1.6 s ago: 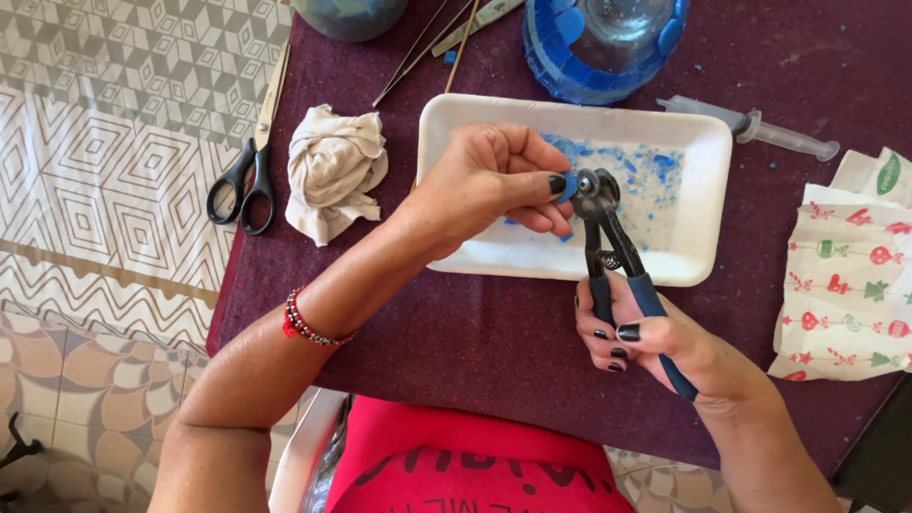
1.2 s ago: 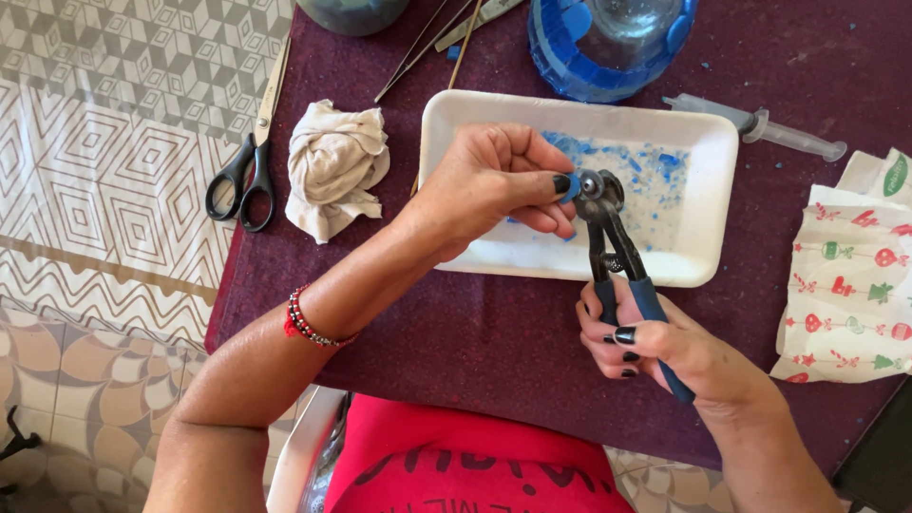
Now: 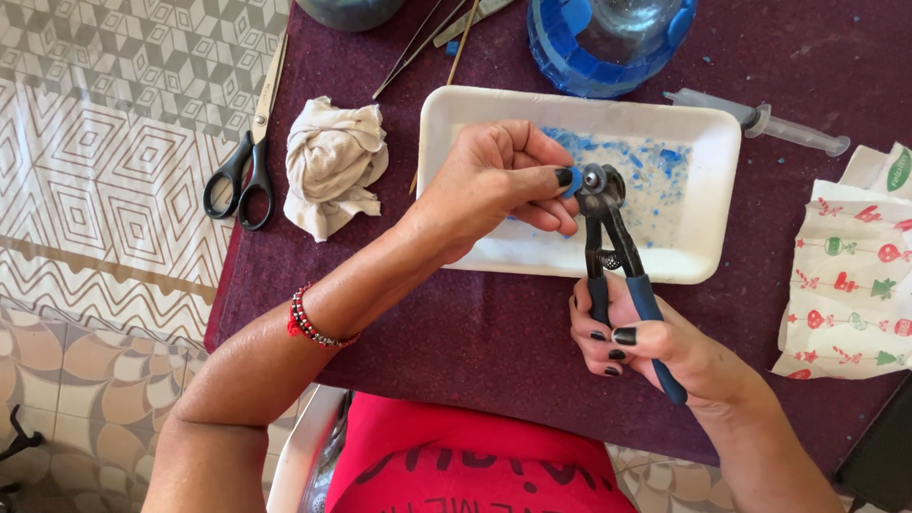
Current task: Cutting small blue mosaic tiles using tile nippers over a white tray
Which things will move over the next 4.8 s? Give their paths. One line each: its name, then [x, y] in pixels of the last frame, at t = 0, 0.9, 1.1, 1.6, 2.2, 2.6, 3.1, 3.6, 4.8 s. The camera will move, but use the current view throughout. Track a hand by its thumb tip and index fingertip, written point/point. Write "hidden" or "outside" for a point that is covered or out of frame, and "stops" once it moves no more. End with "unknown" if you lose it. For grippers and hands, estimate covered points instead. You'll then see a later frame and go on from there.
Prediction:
right hand: [597, 344]/[580, 313] [614, 346]/[582, 312] [618, 346]/[583, 314] [618, 340]/[587, 320] [626, 332]/[605, 330] [623, 344]/[598, 324] [626, 334]/[603, 314] [618, 343]/[592, 317] [609, 341]/[591, 320]

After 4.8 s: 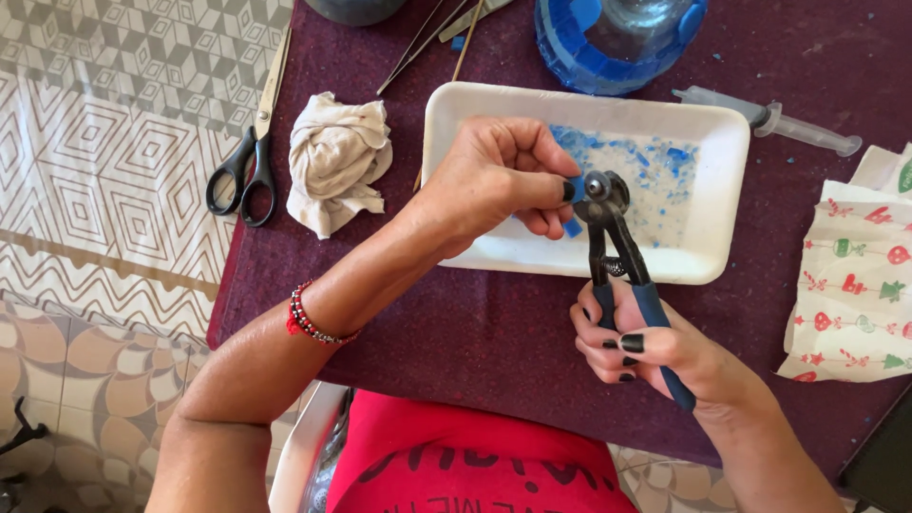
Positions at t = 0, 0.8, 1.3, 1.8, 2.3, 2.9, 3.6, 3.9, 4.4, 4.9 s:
right hand: [613, 343]/[595, 321] [602, 344]/[571, 316] [608, 355]/[579, 322] [616, 364]/[571, 317] [599, 359]/[561, 317] [604, 363]/[567, 319] [605, 357]/[574, 320] [620, 375]/[572, 327] [609, 364]/[571, 327] [606, 354]/[579, 329]

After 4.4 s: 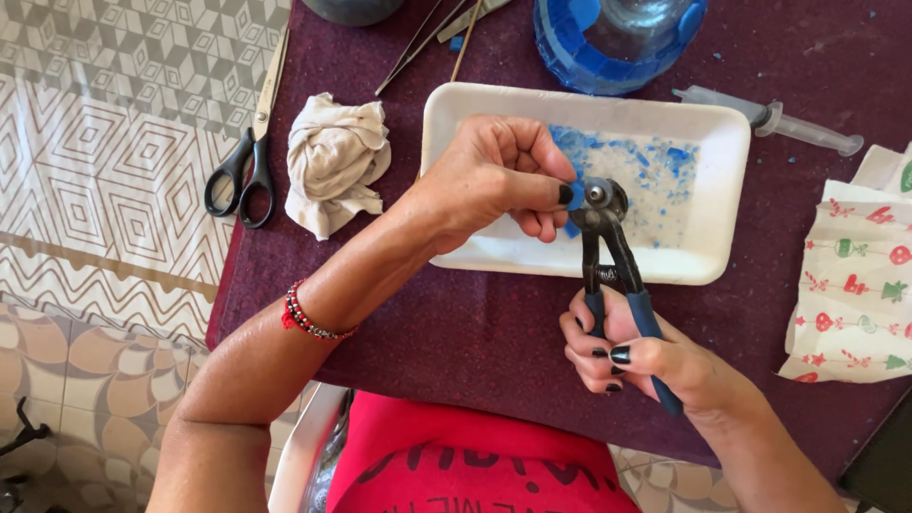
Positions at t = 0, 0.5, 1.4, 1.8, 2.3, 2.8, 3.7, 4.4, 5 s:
tile nippers with blue handles: [608, 271] [605, 267] [602, 277] [601, 277] [605, 277] [603, 276] [644, 251] [625, 258] [620, 261]
small blue mosaic tile: [576, 195] [573, 195] [564, 208] [566, 207] [567, 207] [567, 206] [583, 170] [586, 183] [582, 189]
left hand: [567, 196]/[572, 182] [564, 197]/[572, 181] [558, 208]/[560, 195] [557, 208]/[558, 192] [559, 206]/[560, 192] [557, 206]/[559, 189] [578, 178]/[577, 164] [578, 192]/[572, 171] [572, 197]/[573, 177]
right hand: [609, 365]/[570, 328] [605, 354]/[578, 330] [615, 362]/[592, 338] [616, 367]/[588, 339] [623, 372]/[591, 336] [609, 365]/[591, 335] [649, 336]/[612, 306] [638, 346]/[597, 316] [623, 346]/[600, 320]

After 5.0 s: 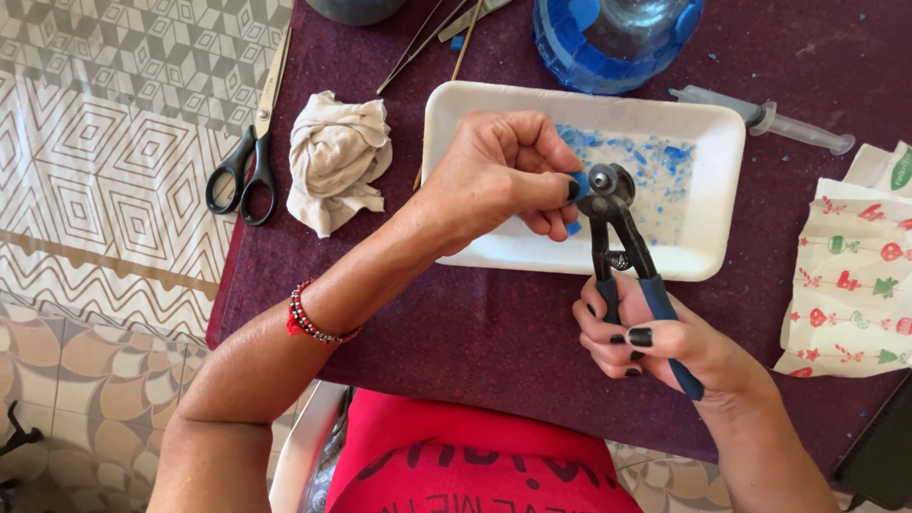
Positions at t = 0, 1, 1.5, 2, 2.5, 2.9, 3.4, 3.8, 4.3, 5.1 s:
right hand: [622, 339]/[599, 314] [612, 341]/[593, 317] [623, 347]/[594, 317] [619, 342]/[592, 319] [622, 349]/[591, 318] [610, 356]/[570, 319] [613, 361]/[569, 319] [610, 364]/[568, 321] [609, 353]/[571, 312] [615, 358]/[568, 315]

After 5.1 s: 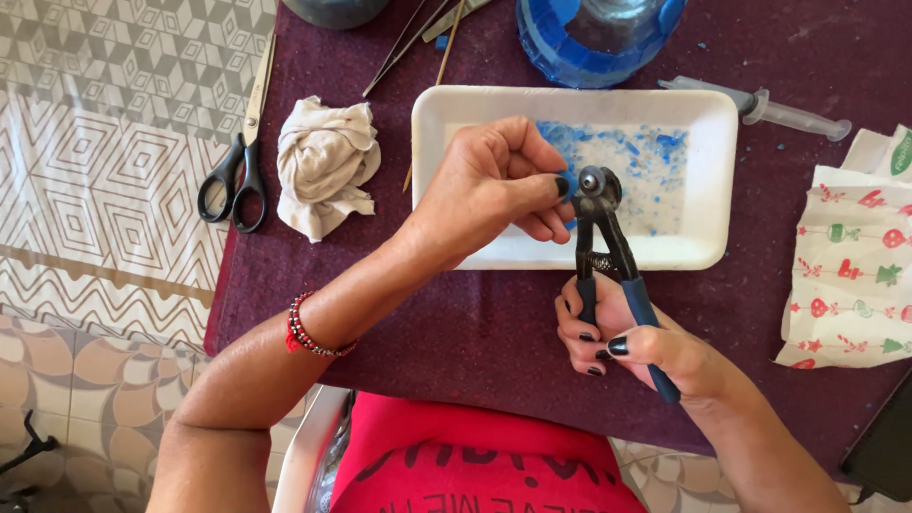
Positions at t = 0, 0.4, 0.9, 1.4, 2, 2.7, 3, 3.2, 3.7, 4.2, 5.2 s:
tile nippers with blue handles: [601, 259] [598, 259] [596, 259] [597, 259] [599, 257] [596, 260] [596, 260] [597, 261] [598, 259] [598, 258] [634, 258]
small blue mosaic tile: [570, 184] [568, 184] [568, 184] [565, 185] [569, 177] [565, 185] [568, 187] [567, 187] [568, 183] [569, 180] [566, 149]
left hand: [559, 190]/[567, 174] [555, 189]/[565, 176] [557, 190]/[566, 176] [555, 190]/[565, 176] [560, 180]/[565, 167] [557, 192]/[565, 176] [558, 195]/[566, 178] [556, 193]/[567, 180] [558, 189]/[565, 175] [562, 184]/[563, 170] [563, 148]/[566, 134]
right hand: [607, 355]/[560, 312] [598, 349]/[564, 314] [597, 352]/[560, 312] [600, 350]/[564, 312] [600, 344]/[560, 307] [597, 349]/[555, 311] [600, 355]/[556, 313] [601, 355]/[559, 315] [600, 351]/[564, 315] [600, 350]/[554, 310] [651, 349]/[614, 324]

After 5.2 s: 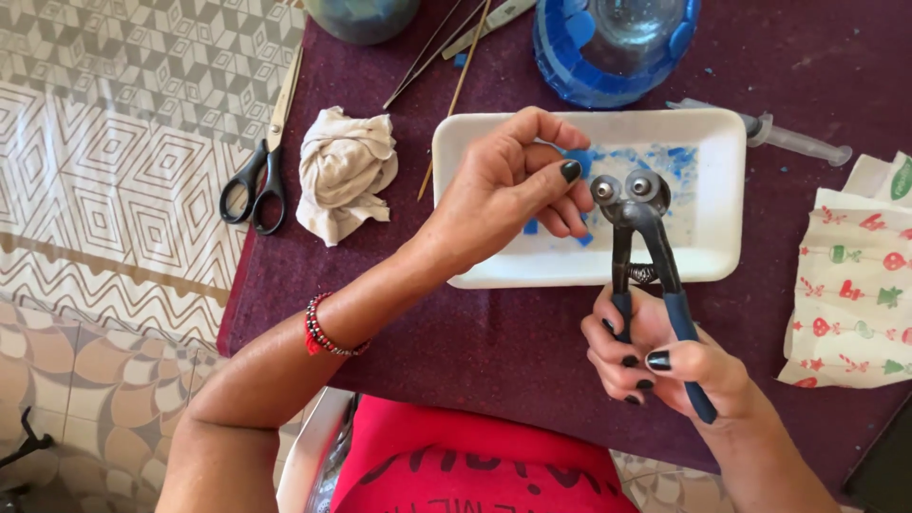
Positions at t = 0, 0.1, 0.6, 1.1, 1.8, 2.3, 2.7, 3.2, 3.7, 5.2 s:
tile nippers with blue handles: [643, 271] [638, 272] [661, 217] [577, 221] [569, 223] stops
small blue mosaic tile: [580, 164] [569, 156] [555, 136] [531, 118] [594, 176] [572, 130] [593, 48] [594, 52] [596, 50] [564, 132]
left hand: [577, 163]/[580, 150] [564, 161]/[576, 142] [533, 136]/[560, 124] [518, 112]/[541, 104] [576, 174]/[599, 164] [564, 133]/[550, 92] [524, 106]/[522, 64] [527, 114]/[539, 79] [531, 117]/[542, 89] [559, 142]/[573, 121]
right hand: [659, 358]/[623, 334] [649, 359]/[615, 335] [639, 286]/[715, 188] [571, 280]/[601, 190] [599, 217]/[617, 172] [579, 123]/[582, 116] [612, 44]/[608, 37] [618, 54]/[635, 20] [625, 84]/[616, 72] [596, 325]/[619, 192]

